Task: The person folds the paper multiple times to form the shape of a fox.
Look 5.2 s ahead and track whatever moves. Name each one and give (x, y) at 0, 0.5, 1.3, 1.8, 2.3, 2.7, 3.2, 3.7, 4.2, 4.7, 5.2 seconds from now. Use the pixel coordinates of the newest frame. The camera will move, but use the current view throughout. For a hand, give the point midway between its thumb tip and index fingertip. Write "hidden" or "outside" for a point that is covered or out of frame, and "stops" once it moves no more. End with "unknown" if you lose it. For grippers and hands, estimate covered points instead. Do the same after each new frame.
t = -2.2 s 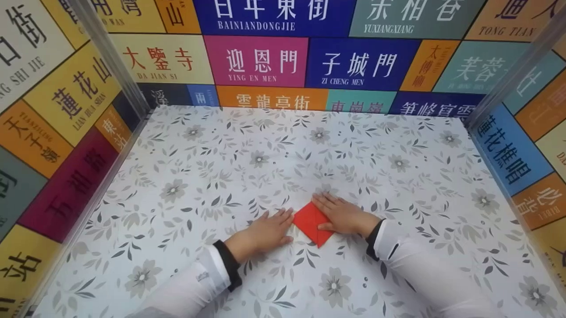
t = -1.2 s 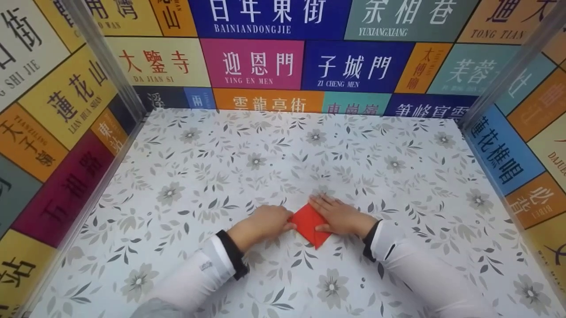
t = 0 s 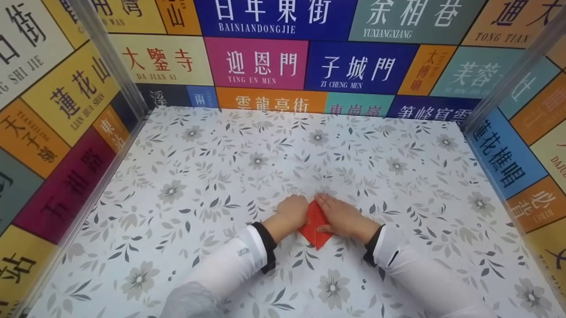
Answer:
red folded origami paper: (316, 224) (315, 224) (316, 224) (317, 220) (319, 198) (322, 175) (322, 180) (320, 172) (319, 190) (317, 199) hidden
left hand: (308, 211) (308, 211) (310, 210) (309, 203) (313, 182) (316, 167) (314, 171) (313, 168) (313, 187) (314, 203) unknown
right hand: (322, 210) (325, 214) (327, 212) (330, 204) (334, 183) (339, 167) (337, 174) (336, 170) (335, 189) (332, 205) unknown

